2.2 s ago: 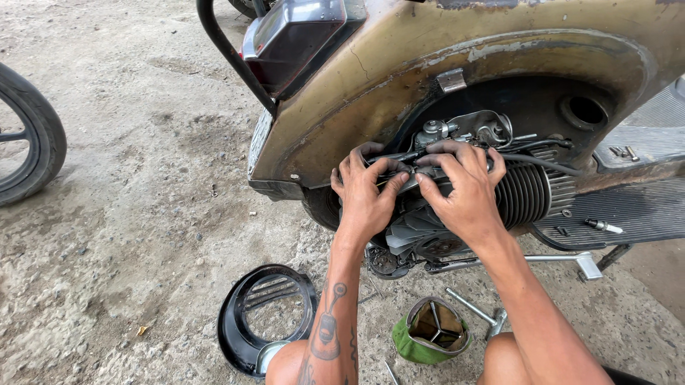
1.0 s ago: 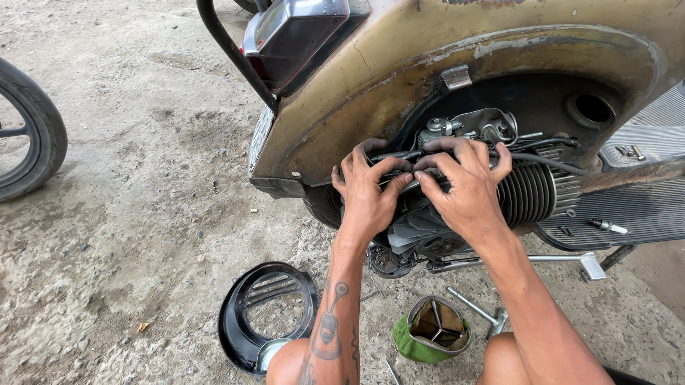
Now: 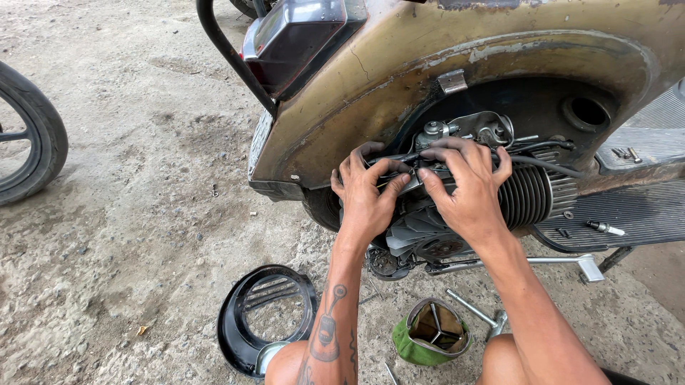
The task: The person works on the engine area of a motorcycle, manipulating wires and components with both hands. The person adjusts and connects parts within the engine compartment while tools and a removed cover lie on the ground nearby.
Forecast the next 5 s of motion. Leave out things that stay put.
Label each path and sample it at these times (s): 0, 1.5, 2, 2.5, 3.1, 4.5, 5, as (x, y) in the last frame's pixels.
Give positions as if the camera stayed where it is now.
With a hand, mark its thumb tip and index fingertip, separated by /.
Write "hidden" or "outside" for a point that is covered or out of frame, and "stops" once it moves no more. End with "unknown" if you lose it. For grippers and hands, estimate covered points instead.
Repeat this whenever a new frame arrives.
bundle of thin electrical wires: (413, 168) (399, 177) (399, 177) (393, 178) stops
left hand: (410, 175)/(405, 171) (393, 186)/(389, 175) (397, 181)/(394, 176) (390, 182)/(387, 178) (386, 171)/(384, 168) (389, 177)/(389, 174) (387, 176)/(387, 175)
right hand: (420, 170)/(424, 158) (419, 183)/(424, 172) (404, 188)/(407, 176) (399, 183)/(406, 178) (409, 172)/(416, 166) (402, 182)/(410, 175) (396, 176)/(405, 175)

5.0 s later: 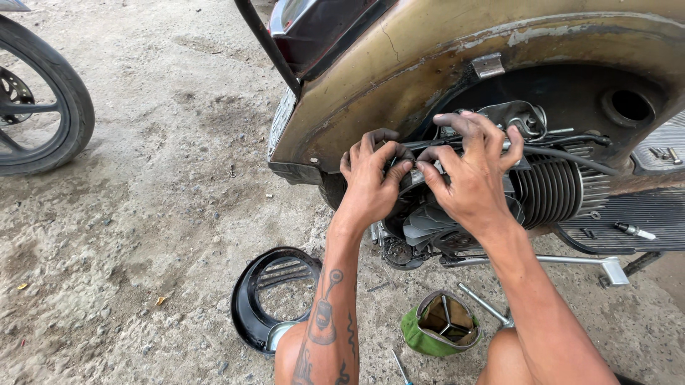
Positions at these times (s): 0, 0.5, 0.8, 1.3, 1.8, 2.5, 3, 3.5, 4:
right hand: (419, 162)/(428, 161) (428, 169)/(430, 165) (438, 165)/(435, 165) (441, 160)/(435, 179) (429, 167)/(424, 180) (424, 168)/(422, 170) (431, 168)/(426, 167) (426, 166)/(419, 179) (425, 162)/(421, 163)

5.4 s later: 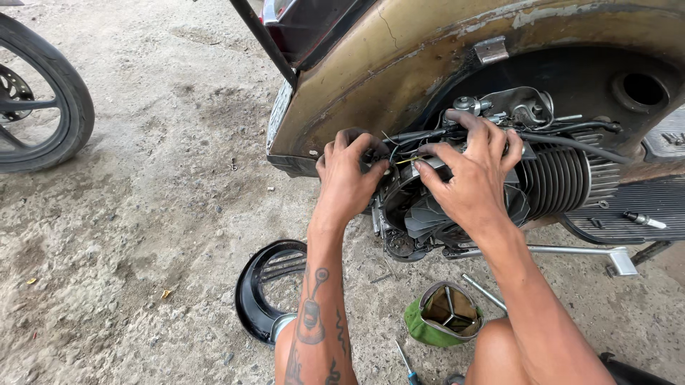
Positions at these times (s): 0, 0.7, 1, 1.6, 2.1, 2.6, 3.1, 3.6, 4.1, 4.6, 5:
bundle of thin electrical wires: (398, 158) (408, 154) (412, 151) (407, 156) (407, 154) (407, 160) (407, 155) (408, 151) (405, 155) stops
left hand: (385, 167)/(384, 153) (410, 164)/(401, 152) (412, 163)/(401, 156) (405, 174)/(396, 163) (398, 174)/(402, 165) (397, 175)/(397, 165) (402, 170)/(399, 163) (405, 170)/(397, 162) (411, 165)/(406, 165) (412, 165)/(404, 166) (411, 166)/(401, 165)
right hand: (419, 164)/(426, 152) (417, 155)/(435, 140) (422, 150)/(435, 137) (419, 155)/(430, 150) (428, 146)/(436, 145) (433, 162)/(431, 156) (430, 152)/(430, 146) (432, 155)/(431, 144) (427, 167)/(430, 163) (427, 165)/(428, 157) (420, 169)/(425, 163)

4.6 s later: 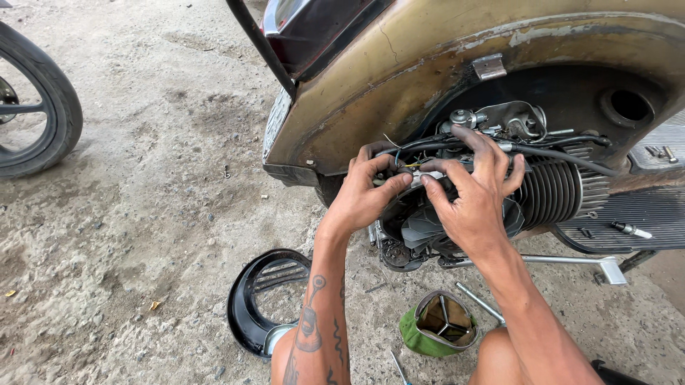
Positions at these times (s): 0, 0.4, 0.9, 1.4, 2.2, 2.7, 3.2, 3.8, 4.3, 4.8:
bundle of thin electrical wires: (405, 167) (404, 169) (405, 170) (408, 174) (403, 174) (406, 177) (407, 182) stops
left hand: (410, 178)/(402, 178) (410, 178)/(399, 177) (408, 180)/(397, 177) (407, 187)/(400, 185) (403, 183)/(396, 182) (405, 189)/(401, 183) (404, 194)/(400, 186) (404, 192)/(400, 186) (403, 192)/(399, 183) (401, 197)/(397, 186)
right hand: (425, 177)/(427, 169) (419, 181)/(423, 176) (443, 173)/(441, 164) (424, 187)/(415, 188) (416, 182)/(414, 178) (417, 184)/(403, 199) (413, 193)/(405, 202) (409, 198)/(412, 198) (416, 195)/(404, 207) (410, 194)/(410, 203)

